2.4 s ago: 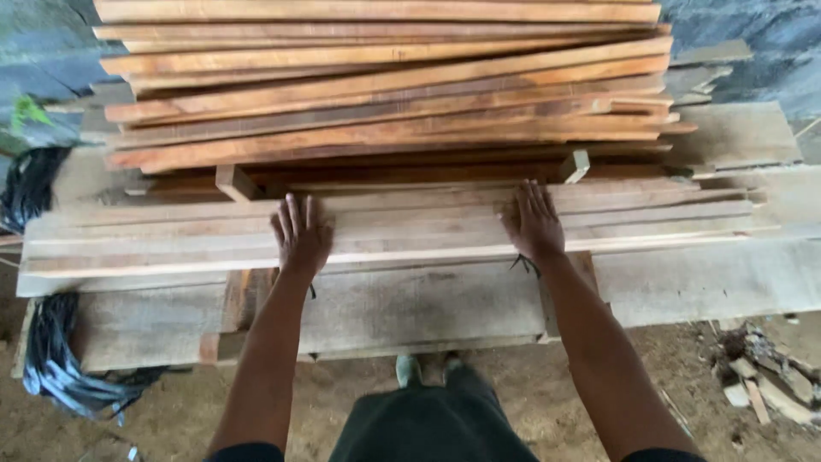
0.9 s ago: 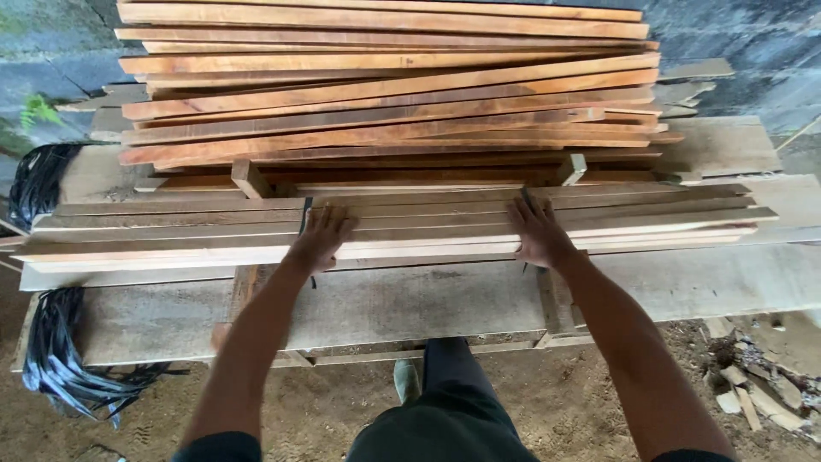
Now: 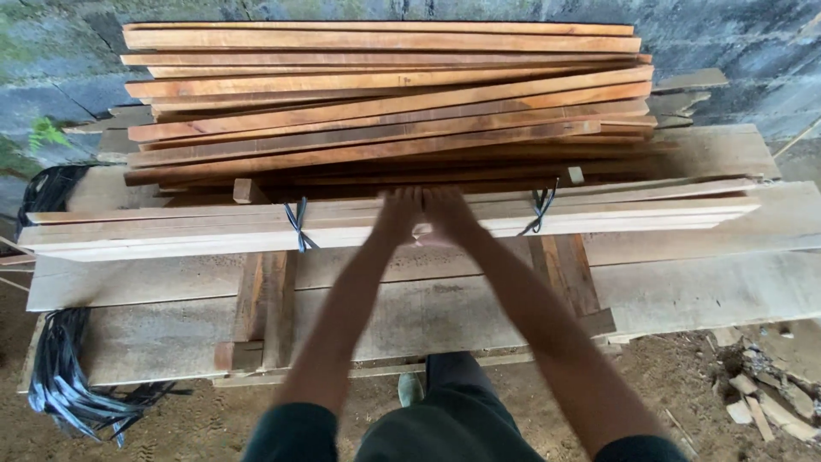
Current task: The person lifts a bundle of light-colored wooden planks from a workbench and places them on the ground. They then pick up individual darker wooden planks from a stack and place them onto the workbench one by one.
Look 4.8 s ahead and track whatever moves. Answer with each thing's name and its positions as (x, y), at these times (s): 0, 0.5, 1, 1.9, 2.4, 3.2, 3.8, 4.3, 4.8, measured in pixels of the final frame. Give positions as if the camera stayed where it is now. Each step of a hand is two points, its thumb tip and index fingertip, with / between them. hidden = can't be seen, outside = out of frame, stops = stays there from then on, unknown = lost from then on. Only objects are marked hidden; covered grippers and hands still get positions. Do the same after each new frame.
left hand: (415, 241)/(419, 188) (353, 237)/(357, 195) (356, 235)/(352, 198) (374, 229)/(343, 204) (372, 229)/(343, 203) (368, 232)/(349, 198) (371, 232)/(346, 206) (374, 232)/(348, 205) (369, 231)/(342, 203)
right hand: (423, 226)/(416, 193) (489, 229)/(489, 188) (490, 231)/(488, 190) (472, 227)/(495, 197) stops

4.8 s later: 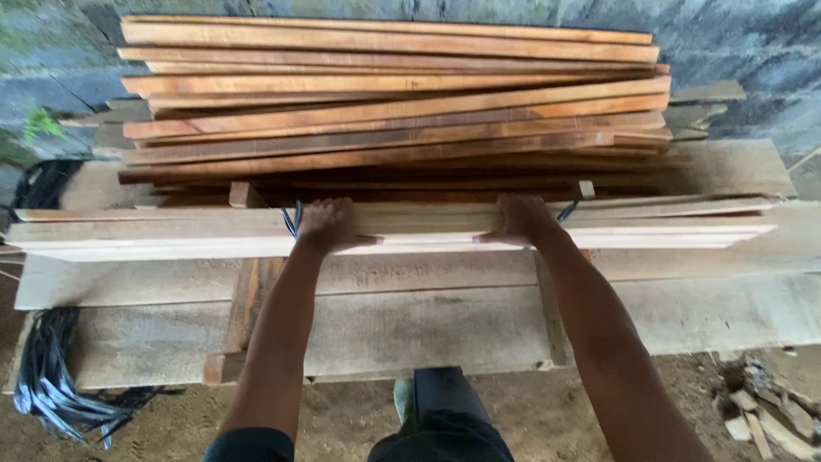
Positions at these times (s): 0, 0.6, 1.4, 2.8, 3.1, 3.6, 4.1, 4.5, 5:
tied bundle of light wooden planks: (410, 227) (409, 264) (408, 242) (403, 243) (411, 245) (411, 246) (420, 256) (438, 243) (504, 221)
left hand: (374, 242)/(347, 211) (372, 280)/(343, 248) (378, 230)/(355, 205) (375, 259)/(362, 237) (379, 263)/(343, 281) (369, 261)/(366, 278) (357, 264)/(364, 280) (360, 235)/(370, 248) (396, 196)/(390, 205)
right hand: (482, 245)/(501, 211) (481, 279)/(508, 250) (471, 225)/(484, 224) (468, 226)/(470, 207) (464, 202)/(480, 212) (445, 207)/(465, 214) (454, 236)/(482, 241) (484, 237)/(525, 228) (569, 252)/(637, 259)

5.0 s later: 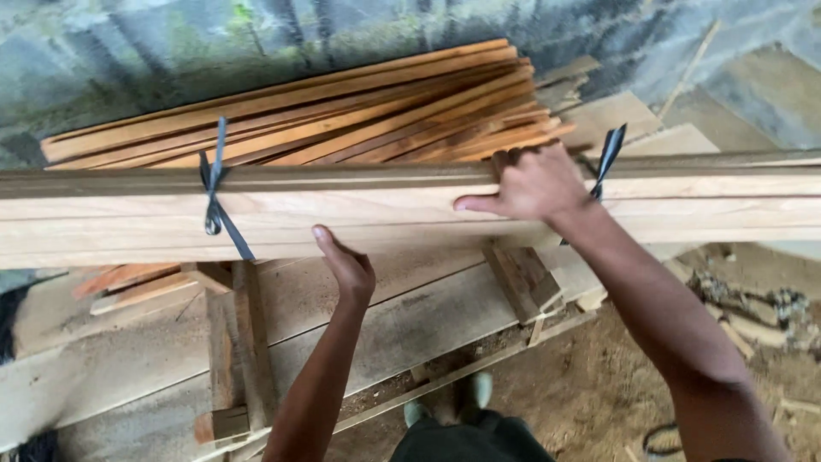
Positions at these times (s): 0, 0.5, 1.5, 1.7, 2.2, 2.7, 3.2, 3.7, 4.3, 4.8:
tied bundle of light wooden planks: (410, 209) (501, 193) (697, 187) (705, 172) (710, 191) (723, 191) (711, 205) (702, 215) stops
left hand: (308, 220)/(317, 234) (401, 175)/(389, 169) (632, 156)/(604, 161) (670, 131)/(629, 137) (658, 160)/(632, 169) (707, 147)/(661, 162) (684, 165)/(640, 193) (686, 165)/(638, 193) (702, 167)/(661, 199) (668, 176)/(643, 198)
right hand: (467, 214)/(526, 200) (569, 212)/(649, 235) (778, 212)/(808, 228) (776, 201)/(800, 220) (791, 212)/(811, 236) (778, 208)/(790, 239) (769, 205)/(778, 244) (756, 236)/(755, 256) (759, 256)/(754, 260) (756, 224)/(765, 257)

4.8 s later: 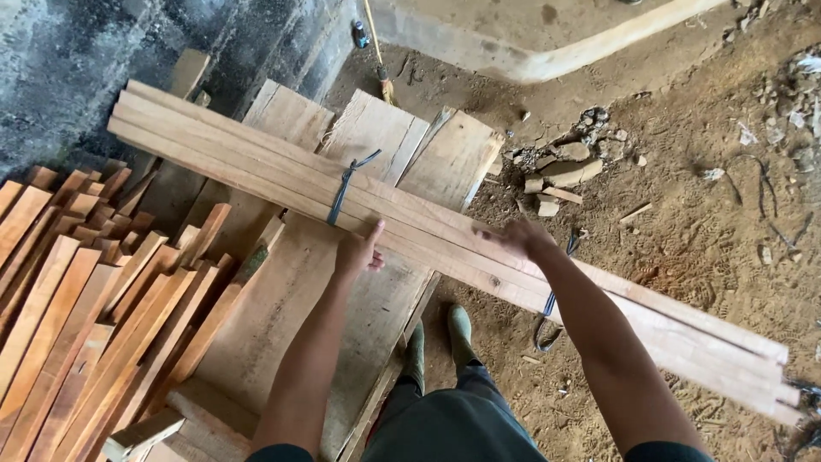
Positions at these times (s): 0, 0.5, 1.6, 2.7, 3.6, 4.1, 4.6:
tied bundle of light wooden planks: (434, 239) (433, 241) (434, 253) (431, 257) (443, 229) stops
left hand: (381, 224)/(376, 255) (381, 224)/(378, 256) (379, 230)/(375, 262) (350, 241)/(332, 224) (301, 370)/(263, 347) outside/(280, 455) outside
right hand: (483, 233)/(510, 252) (472, 237)/(505, 259) (471, 246)/(495, 264) (392, 265)/(399, 230) (292, 412)/(292, 349) outside outside

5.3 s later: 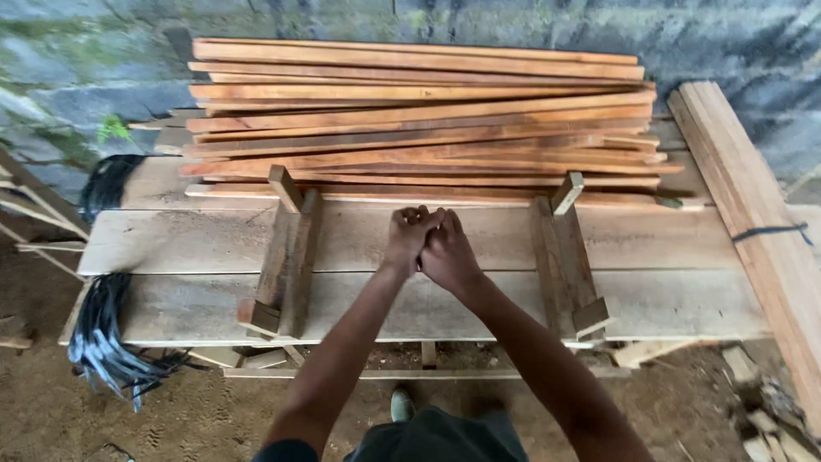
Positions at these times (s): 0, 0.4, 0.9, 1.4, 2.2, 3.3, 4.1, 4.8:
orange-brown wooden plank: (423, 94) (423, 94) (423, 94) (423, 94) (423, 94) (411, 103) (410, 110) (412, 112)
left hand: (439, 209)/(432, 206) (453, 193)/(460, 211) (461, 184)/(449, 191) (431, 166)/(431, 170) (367, 165)/(367, 139) (345, 96)/(333, 93) (348, 103)/(338, 97) (351, 106)/(339, 104)
right hand: (416, 237)/(418, 221) (422, 239)/(438, 235) (422, 216)/(435, 216) (433, 206)/(439, 204) (451, 175)/(451, 138) (465, 97)/(481, 81) (466, 107)/(481, 92) (466, 102)/(480, 92)

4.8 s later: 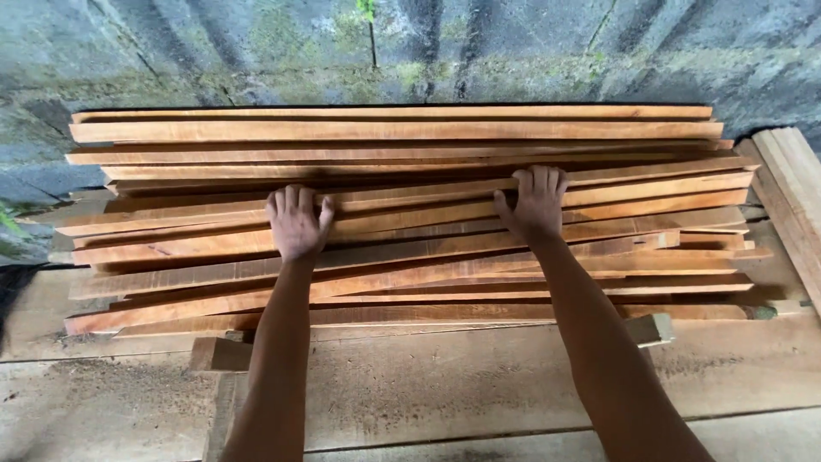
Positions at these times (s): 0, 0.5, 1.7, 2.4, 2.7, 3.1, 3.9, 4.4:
orange-brown wooden plank: (417, 196) (422, 188) (420, 182) (427, 199) (422, 214) (433, 250) (449, 373) (441, 368)
left hand: (330, 199)/(312, 195) (349, 202)/(311, 192) (349, 201)/(314, 188) (334, 203)/(308, 196) (334, 218)/(311, 206) (333, 258)/(318, 238) (376, 389)/(339, 359) (381, 383)/(350, 363)
right hand: (496, 189)/(516, 174) (495, 184)/(513, 169) (492, 182)/(515, 168) (502, 204)/(524, 186) (518, 224)/(541, 206) (529, 266)/(552, 232) (543, 376)/(572, 352) (514, 376)/(536, 348)

